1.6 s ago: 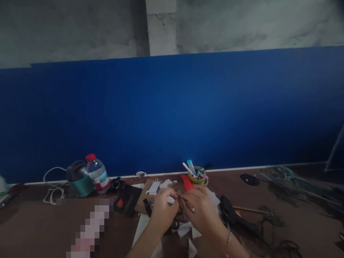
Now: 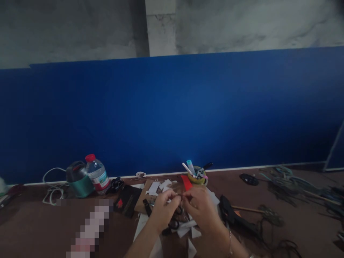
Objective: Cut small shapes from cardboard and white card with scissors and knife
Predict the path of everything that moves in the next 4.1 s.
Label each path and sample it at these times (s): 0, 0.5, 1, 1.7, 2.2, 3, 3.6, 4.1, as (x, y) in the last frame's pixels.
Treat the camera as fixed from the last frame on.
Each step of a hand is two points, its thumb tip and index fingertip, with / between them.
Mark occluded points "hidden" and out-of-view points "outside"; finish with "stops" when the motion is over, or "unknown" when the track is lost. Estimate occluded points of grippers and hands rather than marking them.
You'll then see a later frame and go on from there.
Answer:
left hand: (178, 197)/(177, 205) (178, 202)/(180, 207) (172, 193)/(172, 201) (176, 200)/(180, 203) (181, 207)/(185, 207) (179, 197)/(180, 204) (160, 193)/(163, 191) (169, 198)/(171, 190)

